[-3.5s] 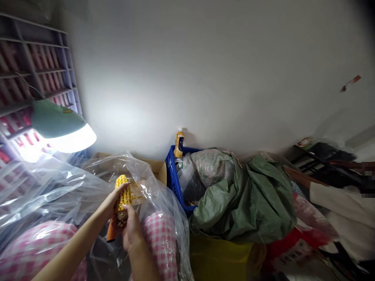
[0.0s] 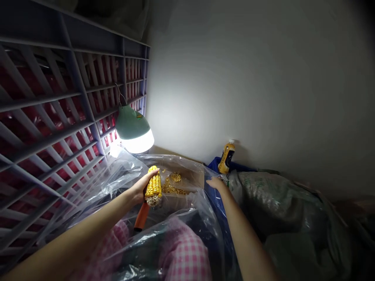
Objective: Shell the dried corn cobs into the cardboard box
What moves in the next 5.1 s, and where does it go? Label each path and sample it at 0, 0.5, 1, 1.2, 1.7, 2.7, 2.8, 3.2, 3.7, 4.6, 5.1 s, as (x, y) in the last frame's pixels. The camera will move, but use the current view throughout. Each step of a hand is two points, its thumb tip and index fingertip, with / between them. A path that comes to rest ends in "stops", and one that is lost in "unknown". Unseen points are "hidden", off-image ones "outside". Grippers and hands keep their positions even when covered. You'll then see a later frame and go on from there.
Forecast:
yellow dried corn cob: (154, 187) (166, 166) (173, 159) (170, 159) (175, 154) (178, 153) (177, 152) (179, 151) (183, 152) (185, 151) (186, 151)
orange-handled screwdriver: (143, 213) (162, 185) (191, 166) (198, 161) (190, 168) (188, 166) (187, 163) (185, 159) (186, 162) (187, 163) (189, 166)
large clear plastic bag: (152, 215) (165, 193) stops
left hand: (160, 171)/(159, 176) (170, 153)/(170, 160) (172, 149)/(178, 155) (168, 150)/(173, 154) (174, 148)/(180, 151) (176, 148)/(181, 149) (175, 149)/(180, 149) (177, 148)/(182, 148) (181, 147)/(187, 148) (183, 145)/(189, 147) (184, 145)/(190, 147)
right hand: (207, 181)/(212, 178) (174, 164)/(165, 173) unknown

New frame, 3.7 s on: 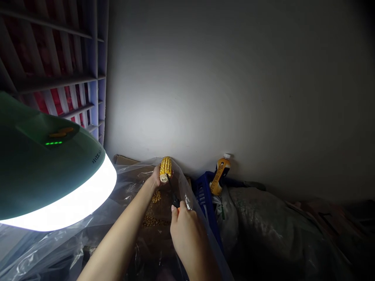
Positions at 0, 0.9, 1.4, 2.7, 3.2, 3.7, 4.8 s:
yellow dried corn cob: (166, 169) (169, 169) (171, 169) (173, 169) (173, 168) hidden (174, 169)
orange-handled screwdriver: (176, 201) (177, 204) (180, 206) (182, 208) (184, 209) (187, 209) (182, 206)
right hand: (178, 208)/(176, 212) (180, 210)/(178, 215) (182, 213)/(179, 215) (184, 214)/(181, 215) (184, 212)/(177, 218) (187, 210)/(181, 217) (184, 215)/(183, 211)

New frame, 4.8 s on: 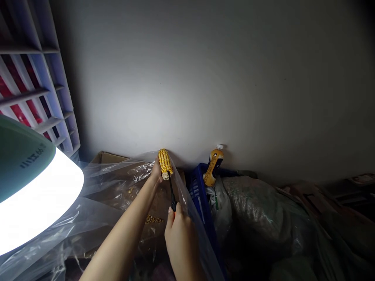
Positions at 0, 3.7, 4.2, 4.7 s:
yellow dried corn cob: (165, 164) (136, 216) (126, 220) (125, 228)
orange-handled screwdriver: (173, 202) outside outside outside
left hand: (159, 156)/(168, 157) (128, 206)/(146, 208) (115, 213)/(132, 211) (117, 218)/(135, 217)
right hand: (175, 211)/(175, 207) outside outside outside

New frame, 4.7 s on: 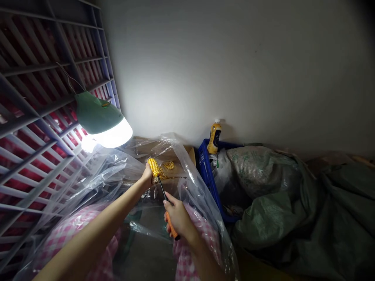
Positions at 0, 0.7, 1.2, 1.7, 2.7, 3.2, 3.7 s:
yellow dried corn cob: (154, 169) (153, 167) (152, 165) (152, 166) (148, 161) (150, 161) (142, 162)
orange-handled screwdriver: (166, 203) (173, 198) (172, 201) (230, 181) (195, 199) (174, 209) (163, 198)
left hand: (149, 163)/(159, 165) (147, 158)/(156, 162) (148, 157)/(156, 159) (150, 156)/(154, 159) (142, 153)/(151, 155) (147, 155)/(155, 160) (140, 156)/(141, 164)
right hand: (165, 202)/(165, 192) (174, 191)/(168, 188) (169, 201)/(168, 197) (229, 179)/(228, 181) unknown

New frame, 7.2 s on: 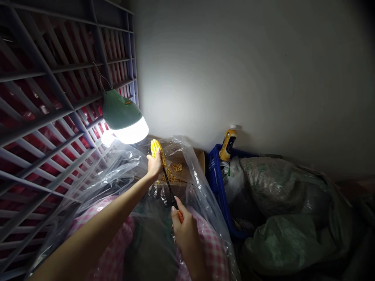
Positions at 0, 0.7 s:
orange-handled screwdriver: (174, 203) (181, 198)
right hand: (173, 207)/(175, 197) (180, 202)/(180, 195)

